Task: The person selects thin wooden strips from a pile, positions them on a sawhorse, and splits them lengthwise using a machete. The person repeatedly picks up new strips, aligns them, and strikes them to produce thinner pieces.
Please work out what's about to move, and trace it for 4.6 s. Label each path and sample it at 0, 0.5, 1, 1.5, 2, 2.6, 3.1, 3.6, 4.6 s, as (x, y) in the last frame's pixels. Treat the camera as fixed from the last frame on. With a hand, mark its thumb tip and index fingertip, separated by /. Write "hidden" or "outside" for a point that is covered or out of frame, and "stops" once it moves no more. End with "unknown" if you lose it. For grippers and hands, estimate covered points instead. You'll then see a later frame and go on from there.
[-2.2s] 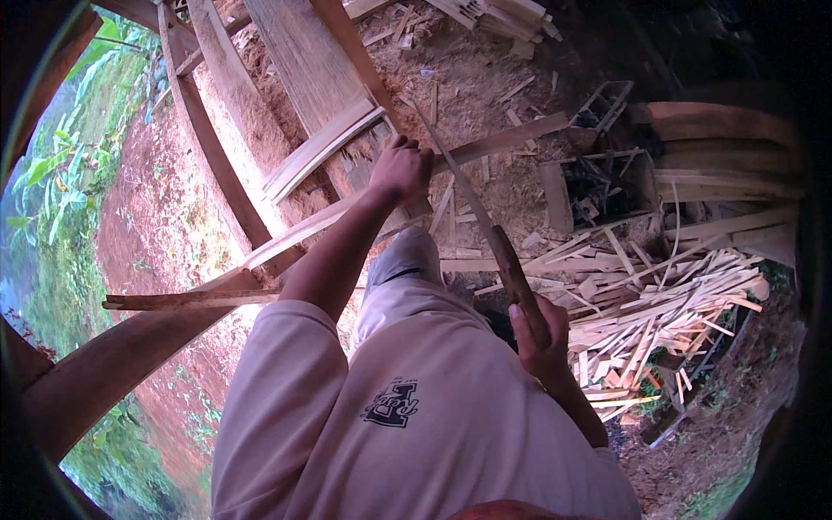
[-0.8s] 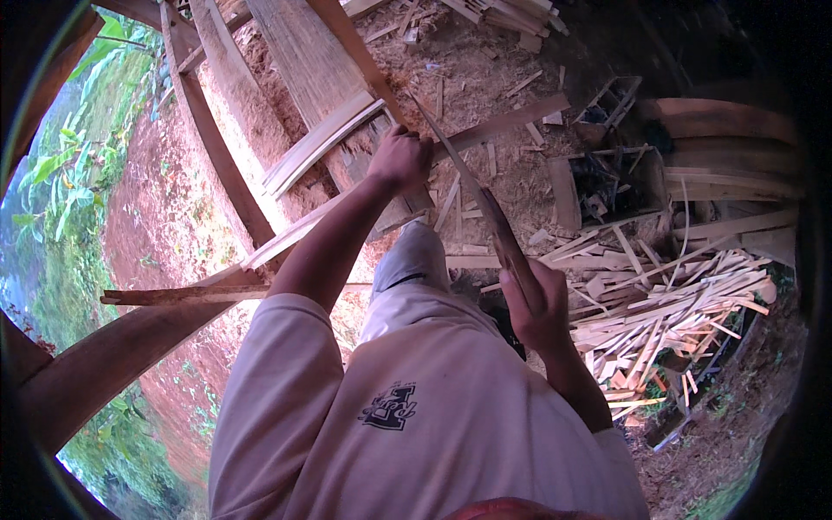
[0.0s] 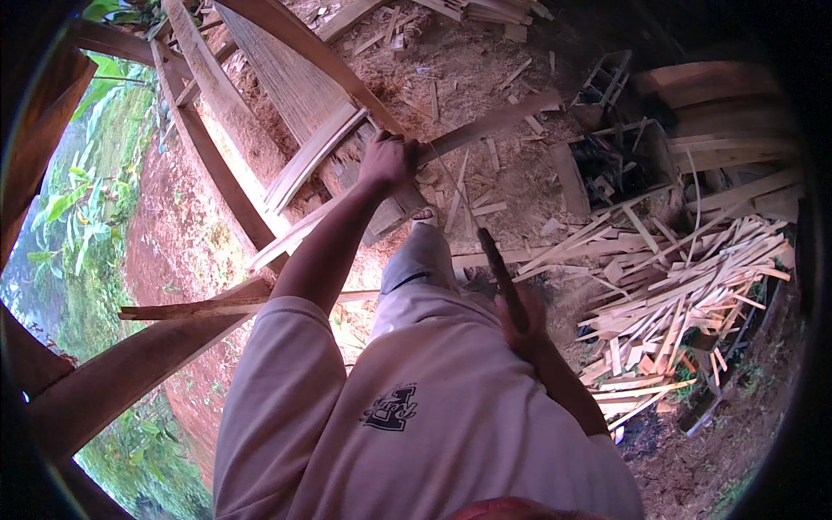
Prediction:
hand saw with wooden handle: (484, 234) (477, 209) (451, 159) (461, 164) (643, 184) (653, 217) (620, 174) (626, 156) (603, 240)
long wooden strip: (380, 179) (382, 173) (380, 171) (390, 166) (465, 168) (485, 188) (508, 176) (516, 147) (469, 87)
left hand: (414, 154)/(410, 155) (414, 153)/(410, 153) (415, 150)/(408, 153) (420, 147)/(416, 143) (488, 145)/(476, 169) (526, 183)/(513, 185) (554, 171)/(548, 163) (569, 151)/(559, 143) (520, 89)/(509, 88)
right hand: (502, 299)/(505, 298) (499, 297)/(508, 304) (481, 227)/(494, 239) (491, 236)/(496, 234) (623, 323)/(617, 327) (618, 340)/(616, 333) (615, 294)/(611, 296) (615, 285)/(620, 280) (588, 338)/(588, 341)

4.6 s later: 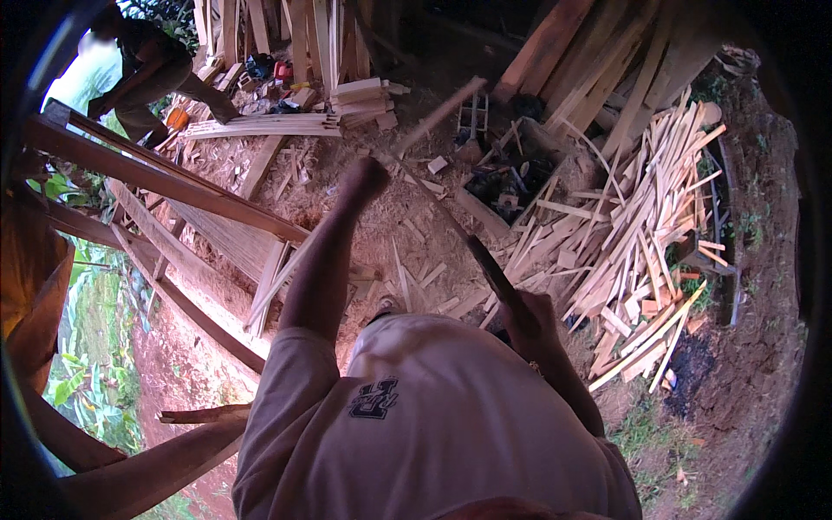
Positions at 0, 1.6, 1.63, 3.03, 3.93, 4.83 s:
hand saw with wooden handle: (465, 237) (450, 172) (451, 171) (453, 182) (515, 225) (520, 191)
long wooden strip: (348, 192) (400, 229) (401, 228) (396, 221) (376, 208) (476, 278)
left hand: (381, 174)/(376, 177) (435, 213)/(432, 211) (435, 213)/(432, 211) (430, 206)/(428, 205) (406, 193)/(392, 201) (484, 260)/(483, 283)
right hand: (502, 308)/(507, 311) (483, 242)/(482, 244) (483, 242)/(482, 244) (483, 246)/(485, 253) (546, 283)/(542, 278) (521, 245)/(521, 231)

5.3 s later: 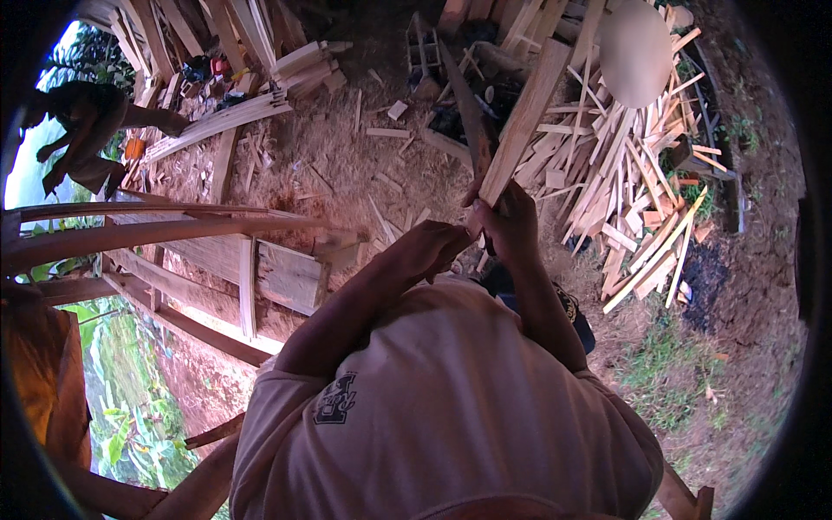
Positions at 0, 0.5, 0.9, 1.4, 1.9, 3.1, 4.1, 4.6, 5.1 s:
hand saw with wooden handle: (473, 130) (462, 155) (445, 177) (472, 174) (453, 212) (397, 155) (434, 144) (428, 140) (411, 138)
long wooden strip: (462, 240) (448, 233) (457, 239) (419, 231) (350, 284) (313, 276) (374, 161) (366, 172) (385, 173)
short wooden strip: hidden hidden hidden (507, 145) (472, 126) (393, 179) (403, 164) (373, 138) (375, 139)
left hand: (460, 229)/(467, 240) (466, 229)/(465, 234) (485, 258)/(478, 247) (451, 223)/(429, 222) (426, 218)/(414, 211) (340, 238)/(353, 236) (394, 105)/(396, 101) (380, 124)/(387, 114) (376, 123)/(382, 104)
right hand: (483, 205)/(478, 191) (500, 188)/(489, 181) (489, 185)/(478, 181) (486, 175)/(482, 170) (455, 171)/(448, 170) (412, 145)/(412, 144) (401, 170)/(410, 158) (393, 191)/(404, 149) (400, 206)/(407, 174)

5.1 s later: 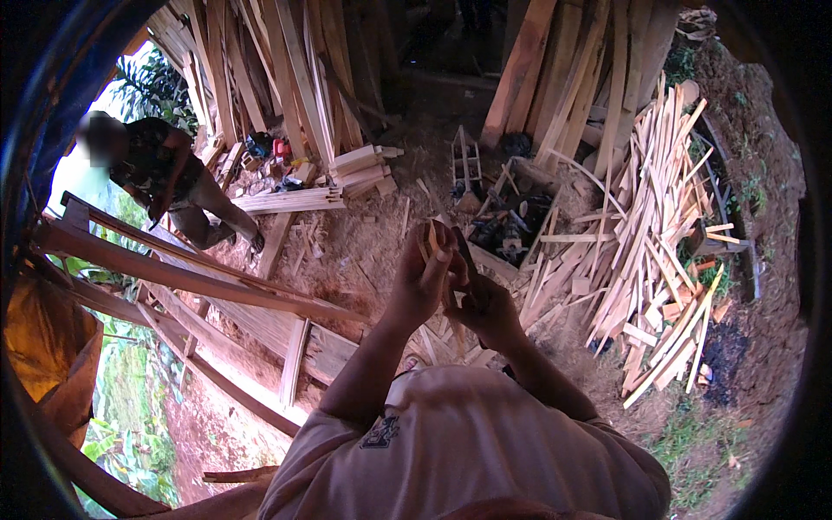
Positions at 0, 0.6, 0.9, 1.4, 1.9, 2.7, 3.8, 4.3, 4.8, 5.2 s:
hand saw with wooden handle: (460, 257) (474, 244) (469, 239) (455, 232) (488, 264) (458, 272) (503, 263) (483, 310) (468, 323) (477, 303)
long wooden strip: (445, 286) (452, 278) (451, 279) (448, 284) (358, 264) (421, 240) (491, 272) (475, 286) (447, 305) (371, 299)
short wooden strip: (439, 260) (448, 248) (445, 249) (438, 246) (321, 257) (377, 245) (448, 309) (435, 320) (418, 345) (348, 337)
left hand: (442, 248)/(445, 233) (437, 229)/(455, 209) (435, 232)/(453, 212) (431, 235)/(443, 224) (267, 233)/(270, 231) (295, 250)/(308, 235) (351, 307)/(348, 286) (477, 297)/(471, 278) (461, 304)/(449, 296) (379, 299)/(369, 299)
right hand: (448, 311)/(455, 286) (453, 293)/(460, 278) (449, 294)/(456, 277) (445, 298)/(452, 260) (497, 293)/(497, 284) (496, 244)/(472, 258) (505, 264)/(505, 271) (480, 286)/(476, 289) (462, 296)/(463, 302) (484, 313)/(486, 323)

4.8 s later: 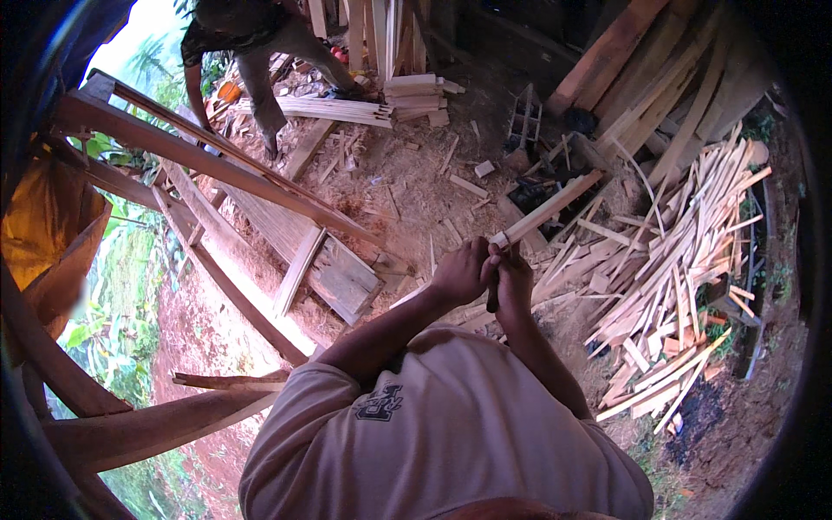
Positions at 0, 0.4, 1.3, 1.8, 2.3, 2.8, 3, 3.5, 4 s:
hand saw with wooden handle: (494, 279) (508, 261) (502, 216) (425, 216) (406, 208) (402, 208) (404, 210) (401, 213) (420, 246)
long wooden strip: (478, 253) (398, 224) (388, 233) (389, 240) stops
short wooden strip: (435, 286) (360, 256) (352, 257) stops
left hand: (493, 257)/(482, 245) (407, 226)/(396, 223) (396, 233)/(384, 227) (398, 244)/(383, 239) stops
right hand: (497, 249)/(496, 256) (512, 274)/(511, 286) (521, 279)/(521, 281) (451, 261)/(452, 258) (426, 243)/(426, 250) (425, 251)/(430, 259) (426, 253)/(430, 259) (425, 258)/(430, 266) (443, 293)/(448, 297)

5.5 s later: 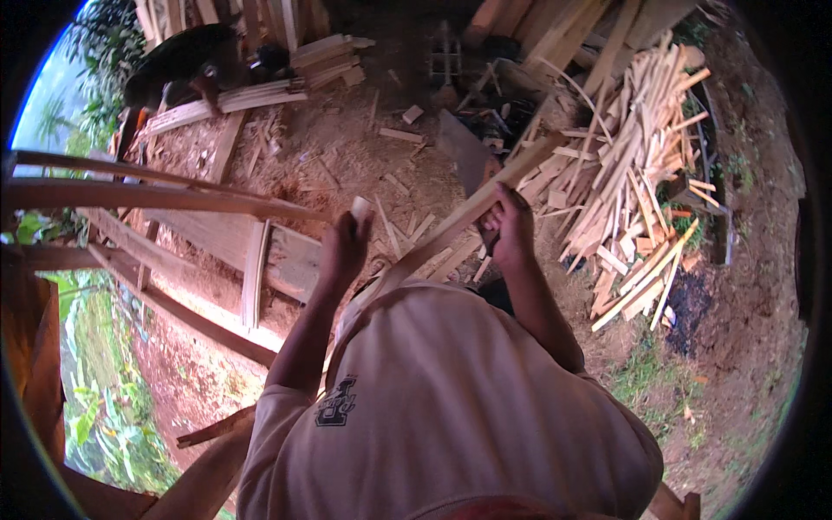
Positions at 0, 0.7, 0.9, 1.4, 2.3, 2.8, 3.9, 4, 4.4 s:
hand saw with wooden handle: (473, 166) (456, 179) (456, 169) (422, 152) (445, 188) (351, 205) (319, 215) (320, 217) (324, 222)
long wooden strip: (449, 231) (446, 227) (445, 219) (412, 212) (321, 230) (318, 230) (319, 238) stops
short wooden strip: (355, 227) (250, 268) (257, 267) (251, 276) stops
left hand: (371, 218)/(358, 230) (268, 242)/(250, 227) (272, 242)/(248, 236) (407, 216)/(394, 202) (322, 223)/(318, 226) stops
right hand: (500, 187)/(495, 191) (492, 177)/(488, 187) (489, 172)/(489, 184) (447, 161)/(450, 171) (472, 237)/(477, 250) (403, 238)/(403, 232) (353, 241)/(359, 245) (355, 242)/(360, 244) (365, 253)/(367, 254)

